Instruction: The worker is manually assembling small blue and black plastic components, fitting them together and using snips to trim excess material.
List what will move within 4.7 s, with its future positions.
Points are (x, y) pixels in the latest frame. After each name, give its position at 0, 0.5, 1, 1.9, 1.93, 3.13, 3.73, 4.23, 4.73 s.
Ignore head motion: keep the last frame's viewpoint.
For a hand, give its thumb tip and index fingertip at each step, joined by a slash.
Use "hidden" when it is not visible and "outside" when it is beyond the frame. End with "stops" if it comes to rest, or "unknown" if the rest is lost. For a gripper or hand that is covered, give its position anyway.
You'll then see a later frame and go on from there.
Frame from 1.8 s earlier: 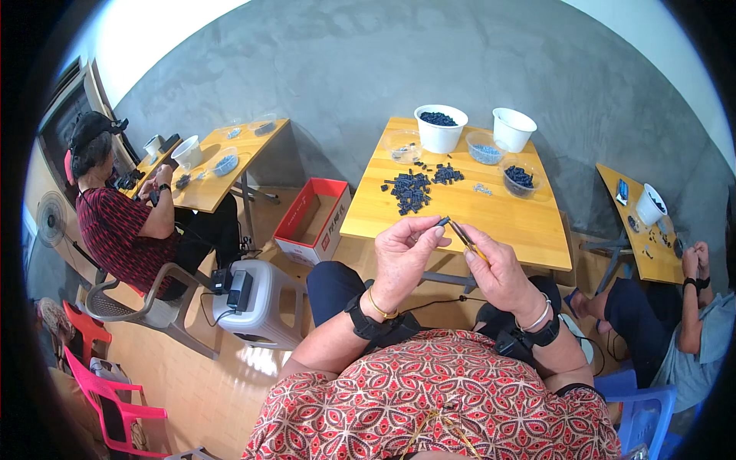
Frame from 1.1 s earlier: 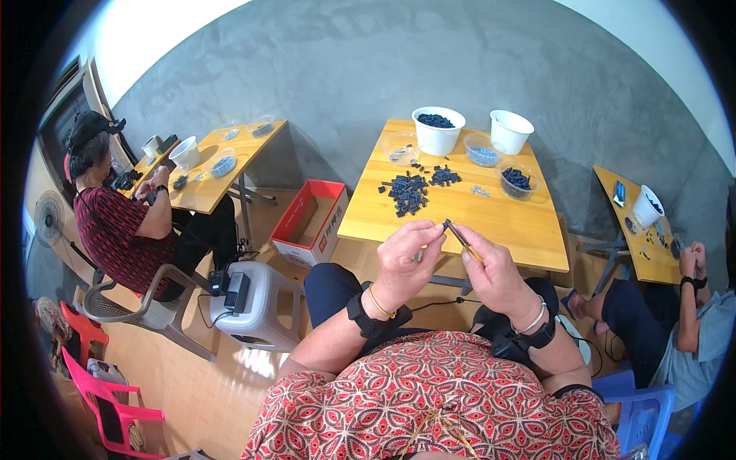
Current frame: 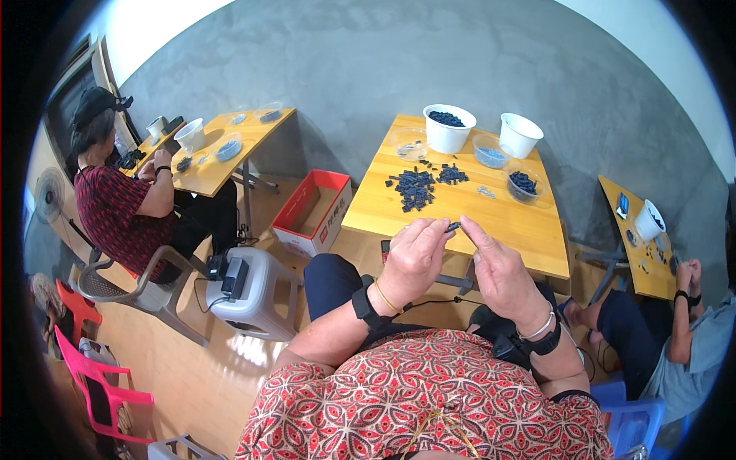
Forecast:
small dark plastic connector: (453, 227) (455, 225) (453, 220) (444, 213) (445, 214) (455, 235) hidden hidden (461, 218)
left hand: (444, 235)/(446, 225) (447, 234)/(447, 229) (447, 227)/(446, 225) (437, 218)/(444, 225) (438, 219)/(445, 226) (451, 239)/(452, 236) (447, 244)/(446, 245) (446, 234)/(444, 237) (452, 218)/(455, 227)
right hand: (482, 258)/(468, 220) (484, 260)/(468, 219) (478, 252)/(465, 211) (499, 226)/(499, 212) (496, 224)/(495, 212) (463, 220)/(460, 217) (456, 225)/(452, 226) (456, 219)/(455, 215) (467, 220)/(466, 217)

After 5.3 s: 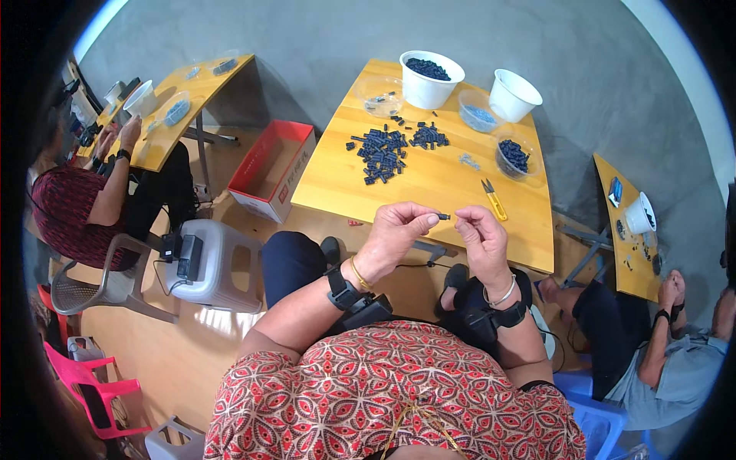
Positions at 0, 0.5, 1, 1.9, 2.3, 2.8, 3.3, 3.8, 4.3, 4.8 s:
small dark plastic connector: hidden hidden hidden (435, 171) (426, 183) (414, 200) (413, 199) (412, 198) (413, 201) (420, 212)
tiny light blue insert: hidden hidden hidden hidden hidden hidden hidden (430, 181) (440, 210) (427, 213)
left hand: (433, 221)/(435, 218) (420, 217)/(424, 220) (413, 208)/(415, 208) (412, 208)/(416, 204) (408, 198)/(411, 190) (408, 203)/(410, 201) unknown
right hand: (458, 225)/(458, 217) (512, 174)/(512, 169) (444, 160)/(444, 158) (439, 174)/(437, 171) (419, 199)/(416, 193) (426, 159)/(424, 153) (423, 156)/(422, 153) (432, 175)/(432, 172) (444, 207)/(444, 201) (430, 213)/(428, 210)

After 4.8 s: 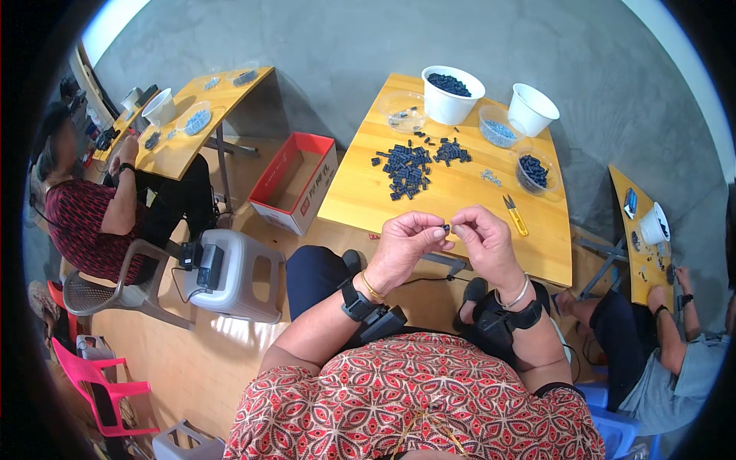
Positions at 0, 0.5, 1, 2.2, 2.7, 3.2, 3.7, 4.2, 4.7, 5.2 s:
small dark plastic connector: (446, 228) (447, 230) (448, 231) (415, 213) (426, 212) (437, 230) (419, 221) (404, 206) stops
small dark plastic plug: hidden hidden hidden hidden (454, 198) (463, 218) (454, 193) hidden hidden hidden
left hand: (436, 232)/(440, 224) (438, 234)/(440, 227) (438, 236)/(441, 231) (408, 217)/(411, 211) (417, 215)/(422, 208) (426, 234)/(433, 226) (410, 225)/(415, 220) (395, 208)/(399, 206) unknown
right hand: (456, 229)/(454, 225) (459, 232)/(456, 227) (461, 232)/(454, 221) (450, 170)/(456, 171) (454, 205)/(460, 201) (467, 226)/(469, 219) (457, 200)/(458, 197) (463, 176)/(464, 174) (448, 164)/(445, 157) (442, 158)/(445, 159)

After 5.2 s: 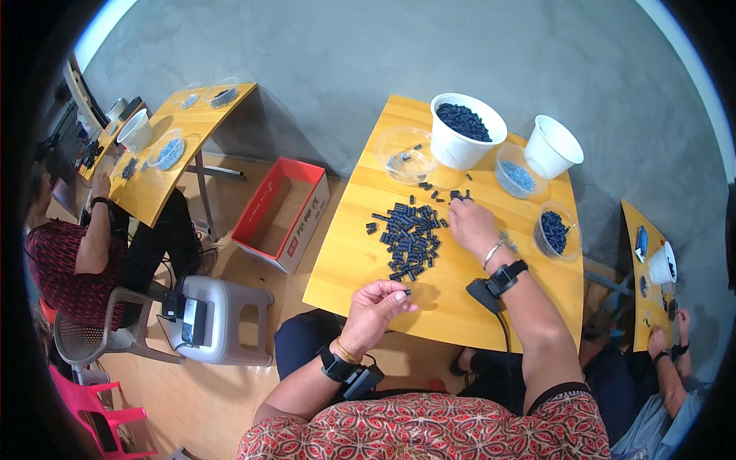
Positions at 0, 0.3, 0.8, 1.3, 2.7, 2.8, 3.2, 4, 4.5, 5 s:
small dark plastic connector: (407, 292) (407, 295) (408, 291) (454, 366) (457, 380) (460, 377) (464, 353) (461, 316) (459, 319) (461, 324)
left hand: (398, 297)/(402, 290) (398, 297)/(403, 292) (400, 296)/(404, 289) (438, 370)/(449, 360) (444, 384)/(450, 376) (448, 383)/(453, 375) (451, 351)/(461, 342) (450, 313)/(460, 314) (448, 316)/(460, 316) (447, 319)/(461, 319)
right hand: (451, 215)/(454, 215) (444, 204)/(446, 203) (455, 231)/(459, 229) (477, 371)/(475, 367) (475, 385)/(475, 375) (471, 381)/(470, 374) (468, 360)/(469, 356) (469, 325)/(468, 322) (469, 327)/(466, 323) (472, 332)/(474, 330)

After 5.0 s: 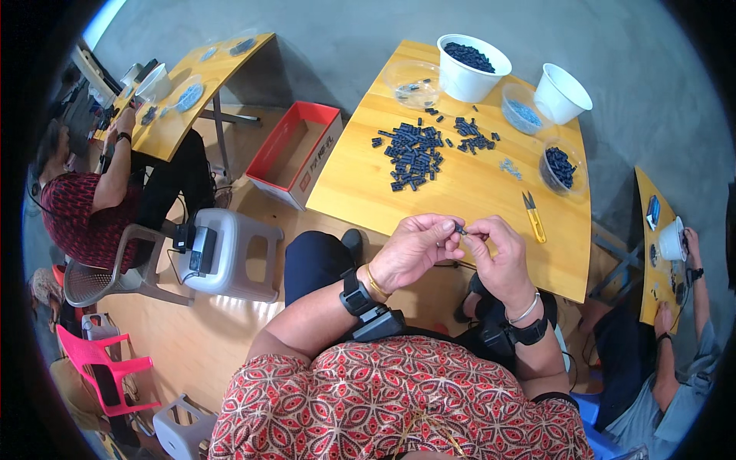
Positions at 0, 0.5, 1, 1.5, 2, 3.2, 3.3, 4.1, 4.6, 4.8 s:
small dark plastic connector: (459, 229) (460, 225) (463, 228) hidden hidden (456, 204) (469, 217) (481, 287) (478, 284) (472, 267)
left hand: (444, 223)/(460, 225) (451, 226)/(461, 225) (455, 234)/(458, 228) (450, 239)/(447, 241) (447, 237)/(446, 240) (458, 213)/(454, 224) (465, 225)/(465, 236) (462, 295)/(469, 288) (456, 283)/(466, 288) (454, 272)/(465, 276)
right hand: (469, 238)/(471, 235) (468, 235)/(470, 230) (468, 235)/(468, 232) (463, 203)/(455, 202) (459, 204)/(453, 205) (475, 216)/(475, 207) (484, 246)/(488, 230) (492, 289)/(490, 281) (488, 285)/(486, 277) (512, 228)/(508, 220)

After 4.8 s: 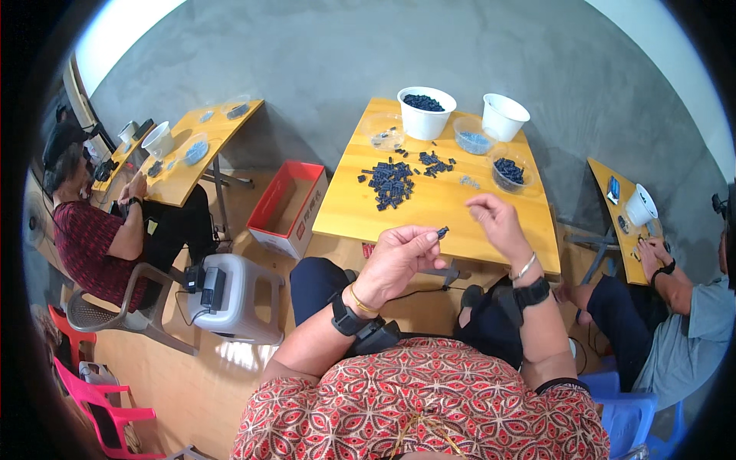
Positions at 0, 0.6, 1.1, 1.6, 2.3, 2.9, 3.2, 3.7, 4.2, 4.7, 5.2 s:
yellow thread snips: (494, 211) (495, 214) (474, 254) (455, 246) (450, 241) (435, 226) (425, 215) (421, 220) (456, 222) (483, 213) (494, 211)
small dark plastic connector: (442, 232) (429, 214) (433, 229) (434, 231) (436, 226) (421, 212) (413, 202) (413, 210) (414, 221) (411, 220) (425, 231)
left hand: (430, 237)/(439, 241) (415, 219)/(427, 221) (415, 236)/(428, 231) (421, 240)/(431, 231) (428, 238)/(434, 227) (415, 224)/(413, 218) (406, 215)/(402, 215) (398, 228)/(400, 221) (409, 229)/(416, 233) (406, 229)/(415, 235) (418, 238)/(423, 241)
right hand: (471, 213)/(467, 209) (497, 223)/(500, 215) (468, 266)/(466, 243) (461, 255)/(449, 230) (460, 252)/(446, 216) (441, 241)/(429, 208) (428, 230)/(419, 201) (418, 234)/(411, 207) (452, 233)/(449, 212) (487, 224)/(487, 210) (432, 237)/(429, 230)

